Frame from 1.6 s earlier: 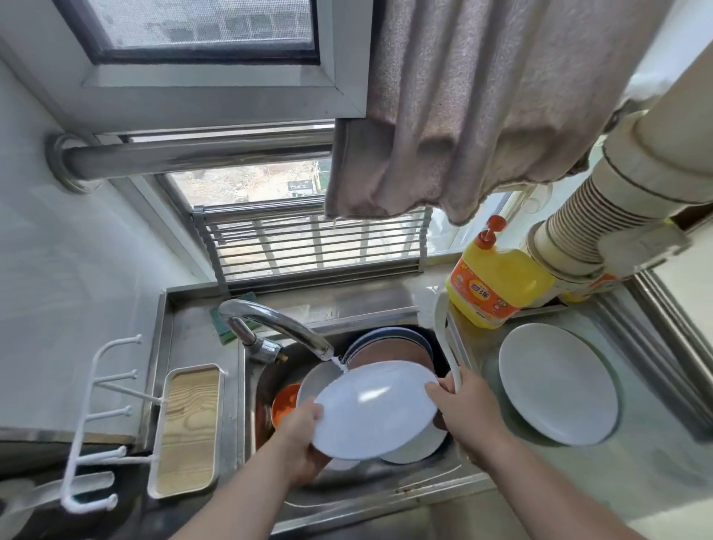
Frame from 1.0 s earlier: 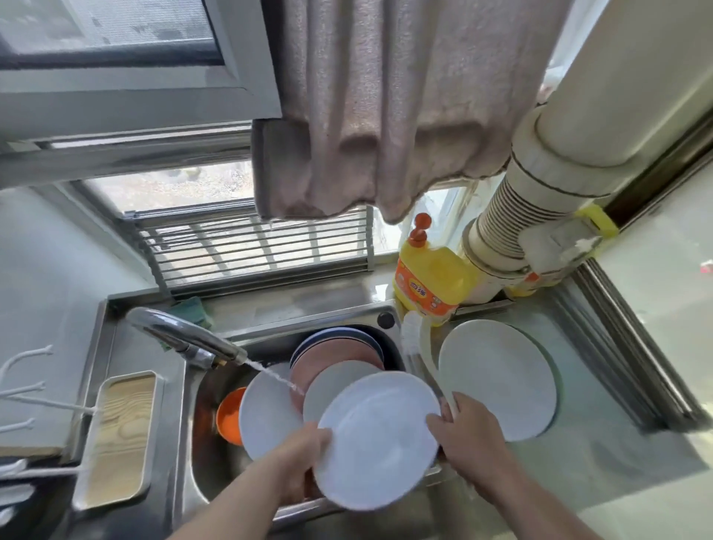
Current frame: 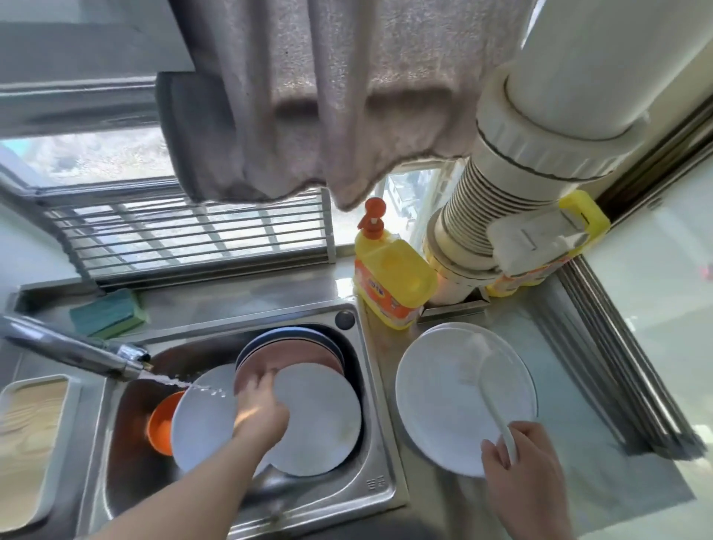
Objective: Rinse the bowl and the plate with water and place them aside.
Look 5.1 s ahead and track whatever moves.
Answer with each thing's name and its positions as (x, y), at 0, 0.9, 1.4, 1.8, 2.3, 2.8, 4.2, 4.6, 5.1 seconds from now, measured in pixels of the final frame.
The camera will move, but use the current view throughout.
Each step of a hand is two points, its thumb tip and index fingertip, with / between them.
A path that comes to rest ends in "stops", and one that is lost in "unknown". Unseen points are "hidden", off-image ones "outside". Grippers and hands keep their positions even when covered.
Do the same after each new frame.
white plate: (313, 419) (159, 449) (178, 463) (196, 456) (160, 445) (184, 446) (125, 414) (193, 395) (212, 413)
white dish brush: (494, 410) (303, 424) (296, 403) (323, 389) (306, 414) (304, 381) (271, 368) (325, 373) (334, 377)
left hand: (270, 408)/(273, 373) (139, 435)/(152, 421) (156, 492)/(173, 461) (160, 479)/(182, 438) (128, 478)/(157, 408) (178, 413)/(204, 430) (122, 445)/(132, 431) (165, 418)/(176, 404) (182, 412)/(191, 396)
right hand: (486, 457)/(506, 472) (275, 451)/(303, 469) (283, 465)/(283, 458) (301, 427)/(305, 440) (268, 448)/(281, 450) (280, 426)/(289, 442) (243, 411)/(253, 398) (294, 412)/(297, 407) (297, 415)/(308, 422)

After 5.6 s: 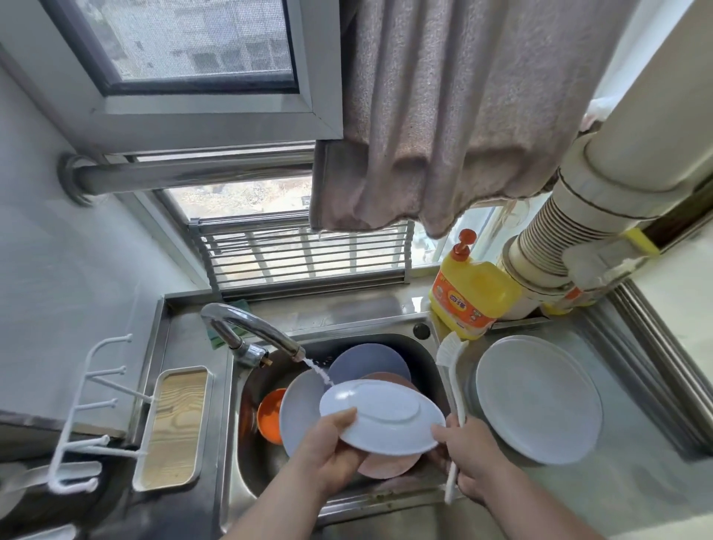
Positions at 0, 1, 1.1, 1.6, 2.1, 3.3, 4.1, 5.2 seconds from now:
white plate: (382, 416) (404, 396) (422, 399) (418, 380) (405, 377) (383, 362) (441, 398) (422, 399)
white dish brush: (457, 399) (441, 417) (460, 387) (478, 378) (446, 406) (482, 409) (501, 360) (435, 374)
left hand: (362, 416)/(370, 419) (359, 361)/(373, 358) (378, 363)/(398, 365) (378, 345)/(393, 347) (362, 346)/(377, 343) (334, 340)/(348, 340) (426, 428)/(440, 421) (362, 368)/(372, 352)
right hand: (434, 440)/(448, 436) (462, 420)/(452, 405) (461, 393)/(448, 384) (490, 386)/(473, 379) (463, 410)/(441, 398) (498, 426)/(479, 404) (488, 341)/(478, 348) (445, 381)/(430, 350)

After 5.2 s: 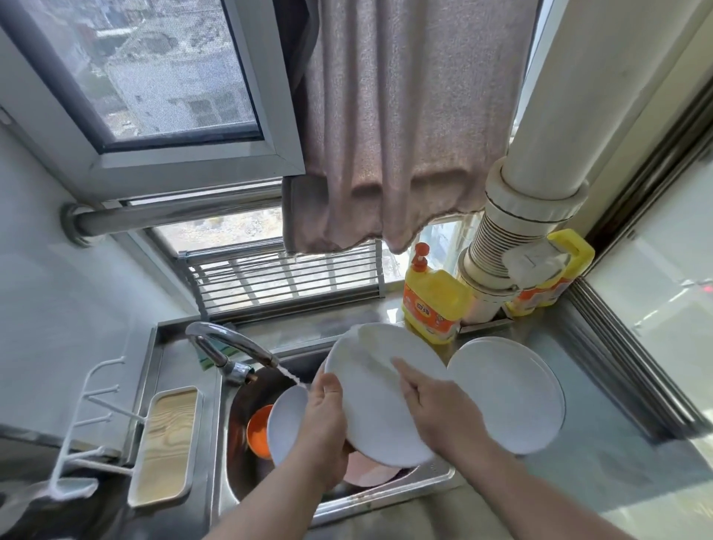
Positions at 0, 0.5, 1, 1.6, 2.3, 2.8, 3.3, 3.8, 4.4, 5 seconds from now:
white plate: (382, 394) (360, 372) (325, 414) (286, 392) (324, 428) (292, 413) (268, 418) (318, 411) (318, 398) (324, 366)
white dish brush: (392, 371) (421, 419) (383, 385) (353, 357) (376, 396) (340, 351) (322, 371) (375, 376) (370, 371) (375, 340)
left hand: (326, 369)/(337, 356) (306, 363)/(315, 348) (278, 399)/(291, 397) (253, 403)/(256, 401) (281, 428)/(294, 409) (228, 409)/(250, 454) (229, 407)/(238, 414) (261, 370)/(284, 390) (272, 373)/(284, 375) (289, 364)/(287, 359)
right hand: (400, 375)/(388, 350) (432, 434)/(419, 403) (373, 410)/(378, 405) (328, 376)/(347, 375) (373, 422)/(372, 423) (323, 368)/(337, 372) (291, 383)/(317, 387) (368, 368)/(361, 380) (362, 364)/(355, 366) (365, 336)/(358, 335)

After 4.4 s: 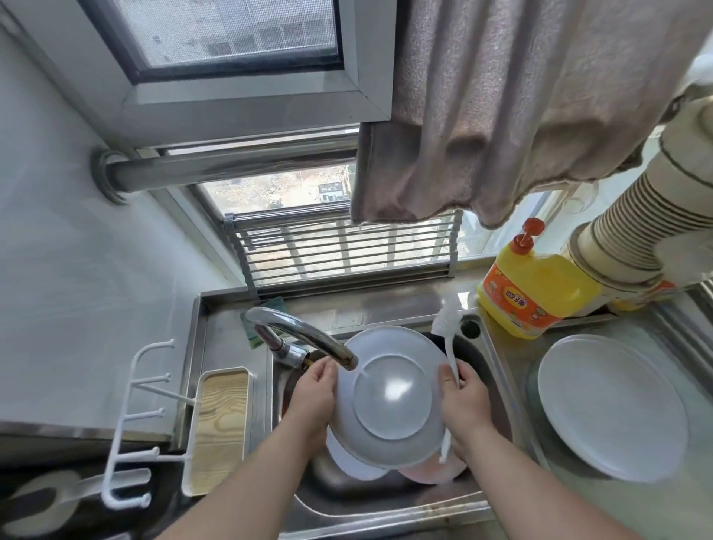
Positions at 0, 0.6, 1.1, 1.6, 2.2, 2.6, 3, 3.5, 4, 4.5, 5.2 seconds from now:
white plate: (390, 396) (399, 361) (383, 427) (356, 391) (423, 422) (431, 435) (457, 416) (399, 443) (403, 444) (598, 414) (613, 403)
white dish brush: (453, 371) (465, 336) (449, 396) (416, 353) (489, 405) (481, 376) (488, 353) (443, 425) (409, 474) (412, 474) (416, 474)
left hand: (335, 363)/(348, 366) (356, 355)/(350, 347) (328, 383)/(342, 392) (315, 408)/(320, 407) (370, 418)/(380, 409) (409, 452)/(408, 470) (382, 410)/(399, 458) (352, 418)/(355, 433) (361, 419)/(370, 416) (533, 405)/(550, 400) (442, 405)/(453, 394)
right hand: (444, 362)/(435, 363) (450, 329)/(442, 328) (435, 398)/(427, 400) (403, 355)/(398, 359) (476, 414)/(467, 408) (487, 394)/(483, 408) (516, 374)/(525, 393) (510, 446)/(494, 446) (458, 466)/(426, 449) (687, 417)/(662, 397) (616, 420)/(598, 391)

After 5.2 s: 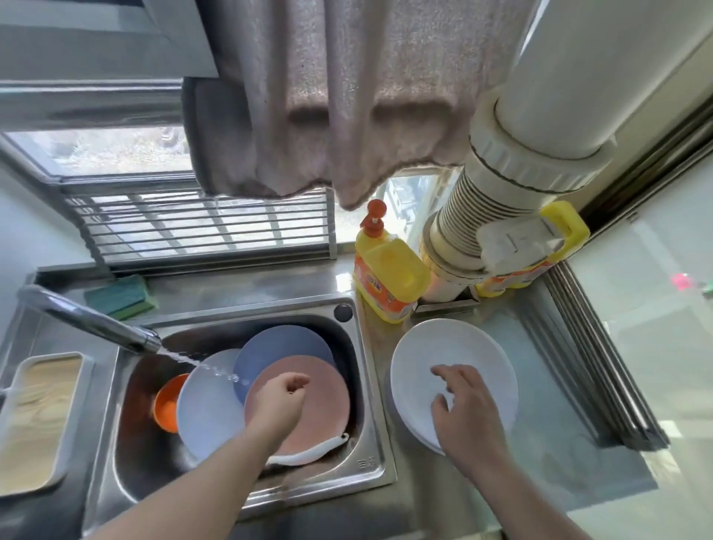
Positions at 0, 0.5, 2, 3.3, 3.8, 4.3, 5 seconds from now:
pink plate: (301, 403) (293, 404) (234, 376) (258, 375) (239, 420) (182, 418) (217, 367)
left hand: (297, 390)/(310, 378) (242, 419)/(260, 404) (163, 367)/(195, 387) (208, 379)/(236, 377) (174, 423)/(195, 423) (134, 418)/(158, 423) (162, 373)/(186, 379)
right hand: (441, 402)/(432, 374) (324, 404)/(339, 368) (255, 380)/(261, 356) (303, 387)/(295, 388) (294, 382)/(280, 389) (220, 378)/(219, 382) (256, 341)/(252, 346)

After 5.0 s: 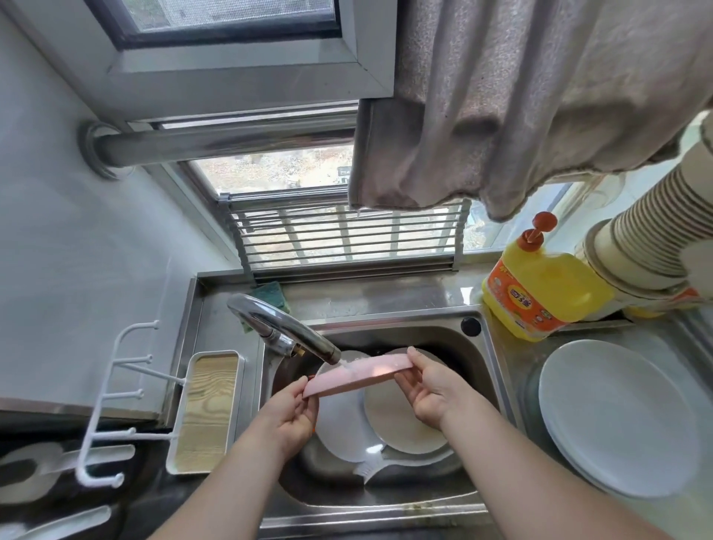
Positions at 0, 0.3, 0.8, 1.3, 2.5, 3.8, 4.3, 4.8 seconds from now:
pink plate: (359, 374) (399, 399) (389, 428) (339, 431) (370, 427) (445, 446) (575, 421) (635, 420)
left hand: (311, 376)/(327, 383) (362, 389)/(366, 404) (356, 419)/(345, 401) (303, 426)/(302, 410) (314, 436)/(327, 419) (406, 459)/(425, 470) (499, 409)/(503, 415) (446, 425)/(451, 417)
right hand: (402, 352)/(397, 356) (449, 384)/(440, 388) (443, 416)/(427, 411) (398, 421)/(384, 417) (427, 444)/(417, 450) (498, 405)/(508, 403) (671, 436)/(652, 396) outside

